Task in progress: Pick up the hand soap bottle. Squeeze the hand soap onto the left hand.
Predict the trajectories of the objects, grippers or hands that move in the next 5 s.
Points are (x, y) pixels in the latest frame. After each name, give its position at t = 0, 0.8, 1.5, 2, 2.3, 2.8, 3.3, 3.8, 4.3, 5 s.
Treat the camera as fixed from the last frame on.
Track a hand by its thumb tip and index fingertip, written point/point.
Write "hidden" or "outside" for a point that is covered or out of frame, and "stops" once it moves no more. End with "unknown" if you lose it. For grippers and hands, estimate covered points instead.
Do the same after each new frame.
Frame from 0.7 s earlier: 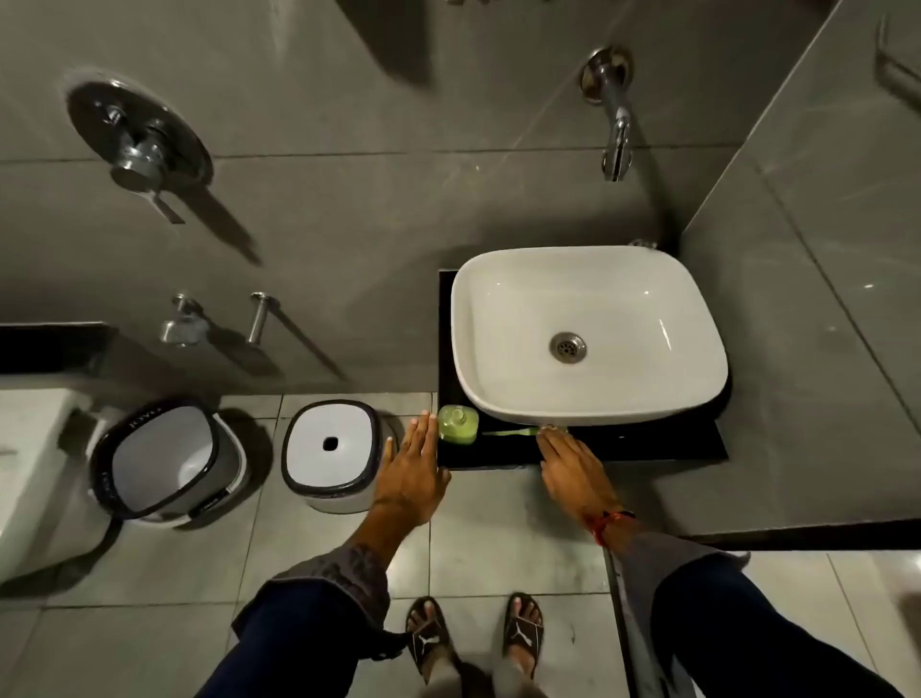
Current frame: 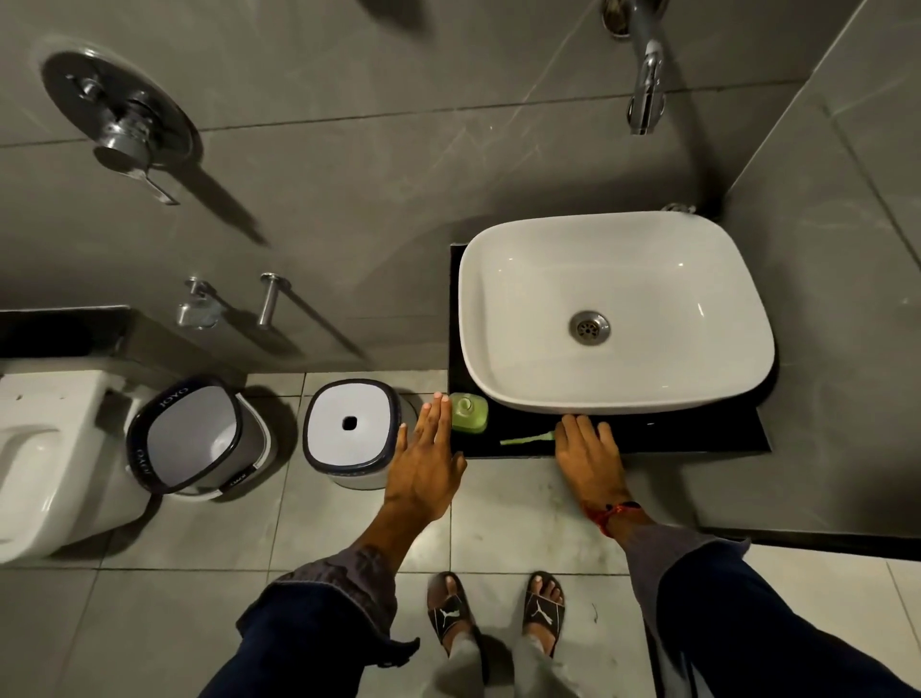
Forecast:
soap pump cap with green dip tube: (547, 436) (501, 406) (460, 405) (457, 405) (453, 402) (457, 400) (463, 399) (466, 402) stops
left hand: (462, 449)/(443, 397) (464, 444)/(440, 393) (462, 444)/(440, 394) (463, 447)/(441, 393) (463, 453)/(442, 399) (463, 454)/(442, 397) (473, 457)/(444, 398) (479, 464)/(447, 404) (469, 454)/(447, 394) (474, 460)/(447, 400)
right hand: (582, 439)/(573, 440) (503, 418)/(497, 393) (459, 410)/(457, 391) (451, 411)/(456, 387) (442, 408)/(463, 387) (438, 403)/(468, 393) (447, 406)/(467, 397) (460, 413)/(480, 410) (475, 400)/(468, 391) (456, 423)/(463, 385)

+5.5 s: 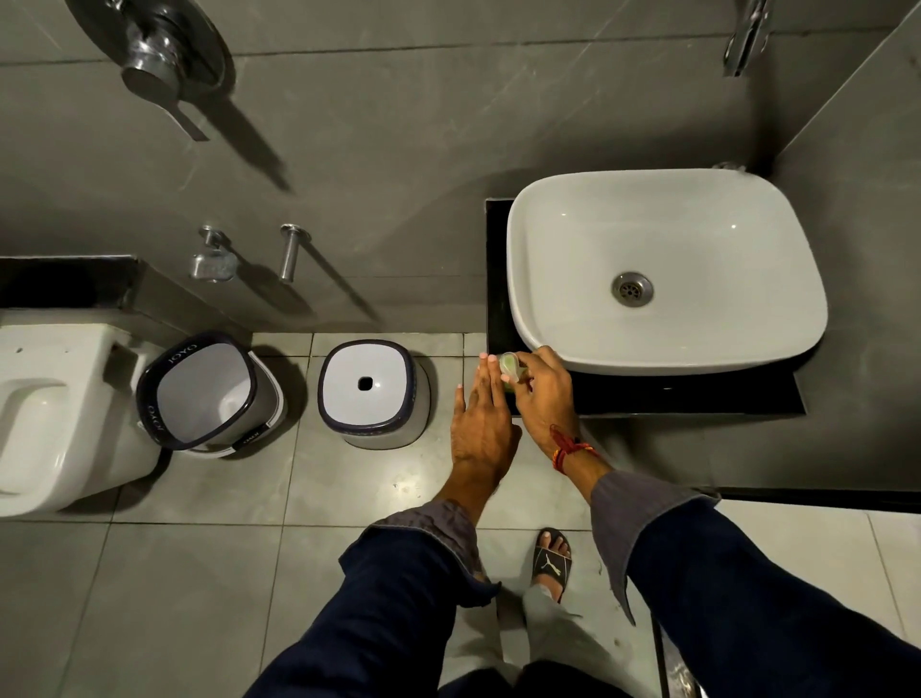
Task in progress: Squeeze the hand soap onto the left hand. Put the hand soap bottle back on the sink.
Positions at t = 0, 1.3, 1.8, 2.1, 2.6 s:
right hand: (511, 372)/(513, 357) (510, 366)/(526, 364) (495, 343)/(527, 354) (501, 350)/(523, 350) (543, 393)/(547, 374)

